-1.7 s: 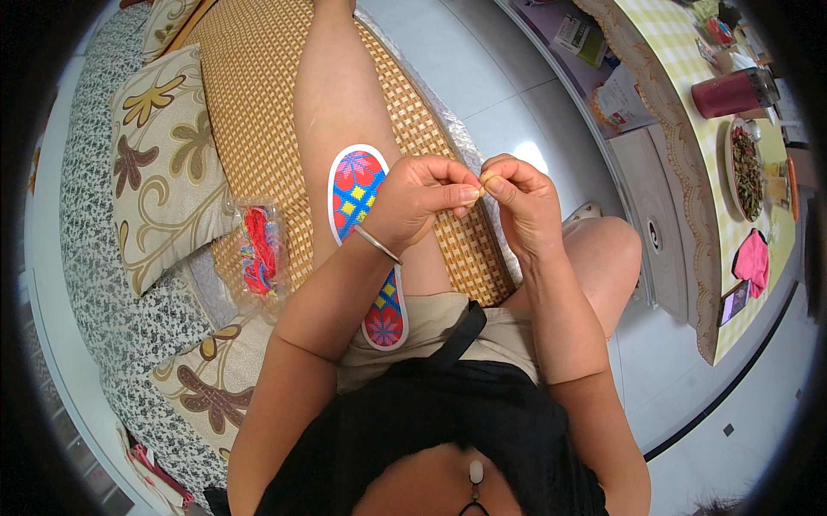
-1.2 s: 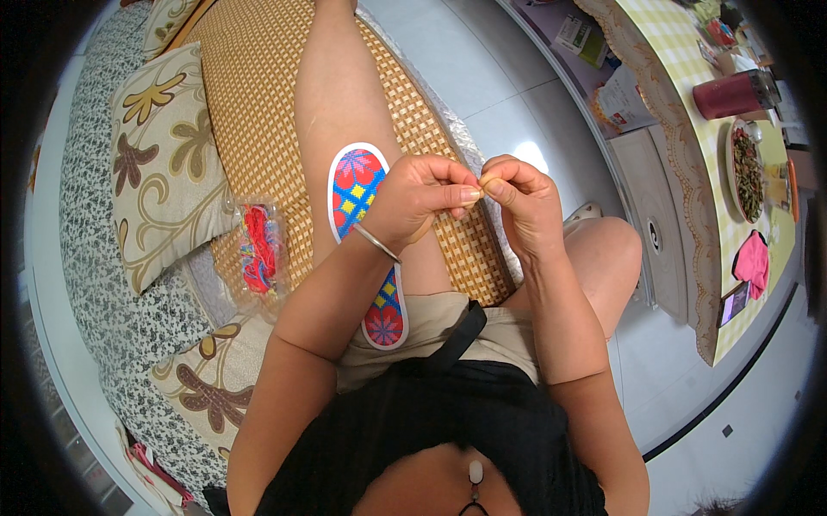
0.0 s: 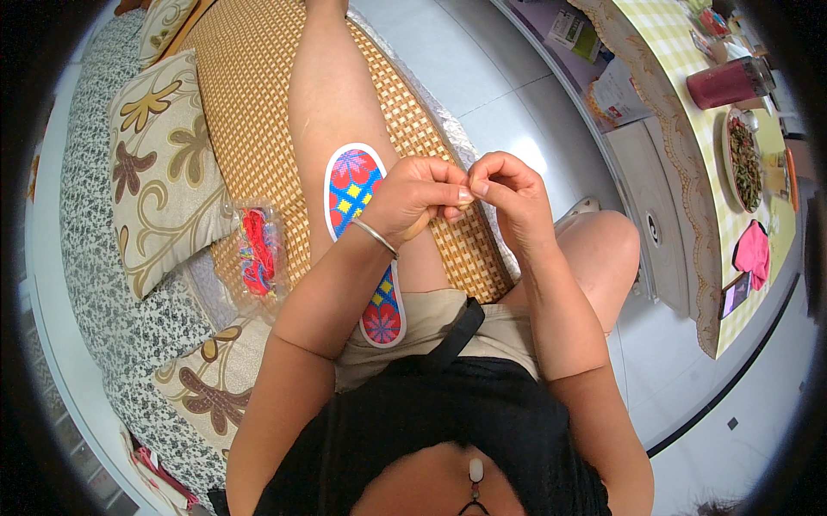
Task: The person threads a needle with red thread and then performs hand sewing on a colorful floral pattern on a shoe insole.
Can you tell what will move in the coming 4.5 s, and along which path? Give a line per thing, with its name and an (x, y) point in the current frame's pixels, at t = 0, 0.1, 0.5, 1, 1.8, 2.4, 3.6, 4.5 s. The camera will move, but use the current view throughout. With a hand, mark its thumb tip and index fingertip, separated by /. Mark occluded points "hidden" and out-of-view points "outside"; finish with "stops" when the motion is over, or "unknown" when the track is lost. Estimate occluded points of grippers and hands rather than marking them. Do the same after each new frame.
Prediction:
sewing needle: (469, 192) (471, 188) (472, 182) (474, 181) (474, 185) (470, 181) hidden (498, 328)
red thread strand: (472, 190) (475, 186) (476, 181) (478, 179) (477, 180) (477, 180) hidden (510, 322)
left hand: (465, 191)/(469, 193) (464, 188)/(468, 189) (461, 182)/(465, 181) (463, 184)/(467, 181) (467, 189)/(467, 184) (460, 179)/(460, 179) (415, 272)/(410, 280) (490, 336)/(498, 320)
right hand: (477, 181)/(477, 177) (484, 171)/(477, 163) (495, 166)/(492, 155) (484, 177)/(481, 174) (482, 179)/(481, 179) (485, 179)/(486, 180) (622, 306)/(627, 291) (526, 324)/(516, 310)

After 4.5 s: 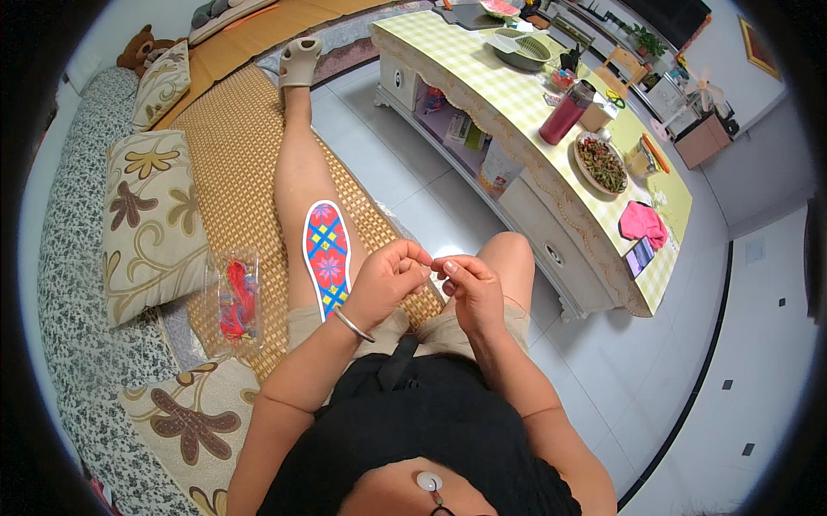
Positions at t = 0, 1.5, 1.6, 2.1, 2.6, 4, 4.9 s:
floral embroidered insole: (328, 268) (328, 268) (328, 268) (328, 268) (328, 268) (415, 323) (354, 264)
sewing needle: (430, 266) (372, 292) (343, 289) (218, 291) hidden hidden hidden
red thread strand: (437, 264) (476, 281) (468, 284) (424, 288) hidden hidden hidden
left hand: (426, 270)/(429, 262) (367, 294)/(367, 296) (337, 292)/(338, 294) (211, 281)/(211, 285) (252, 266)/(244, 270) (357, 334)/(366, 321) (372, 329)/(371, 309)
right hand: (448, 266)/(440, 263) (620, 247)/(611, 241) (639, 255)/(633, 248) (671, 279)/(674, 271) (699, 315)/(702, 310) (409, 308)/(386, 291) (396, 309)/(394, 309)

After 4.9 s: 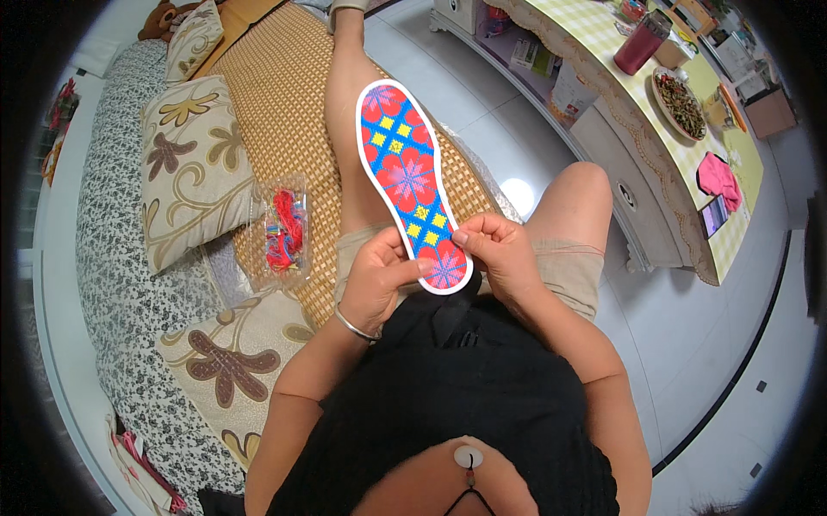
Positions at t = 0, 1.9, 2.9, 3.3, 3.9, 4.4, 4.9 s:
floral embroidered insole: (411, 182) (406, 161) (412, 158) stops
left hand: (429, 258)/(429, 235) (430, 258)/(436, 246) (433, 261)/(444, 250) stops
right hand: (458, 236)/(457, 235) (474, 254)/(469, 249) (482, 251)/(480, 248) stops

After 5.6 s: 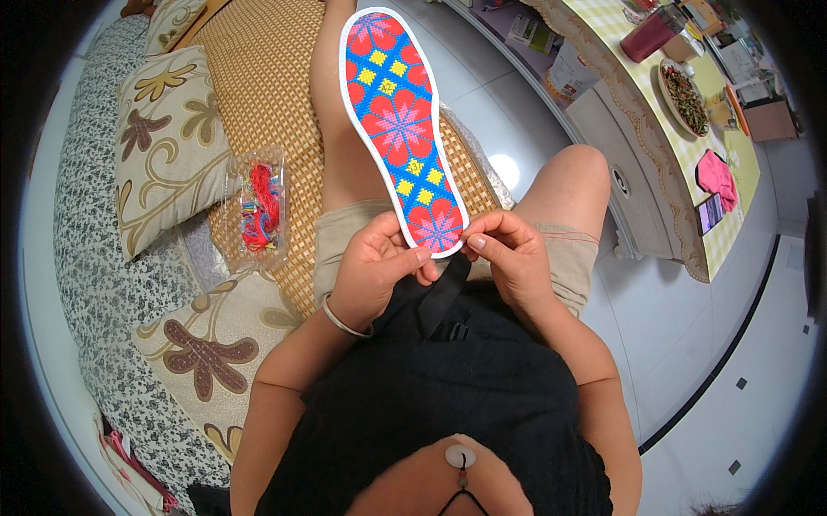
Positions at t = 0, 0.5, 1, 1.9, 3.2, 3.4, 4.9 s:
right hand: (471, 236)/(469, 232) (471, 237)/(469, 233) (470, 237)/(466, 233) (477, 226)/(473, 224) (459, 245)/(458, 239) (460, 245)/(460, 239) (463, 252)/(463, 248)

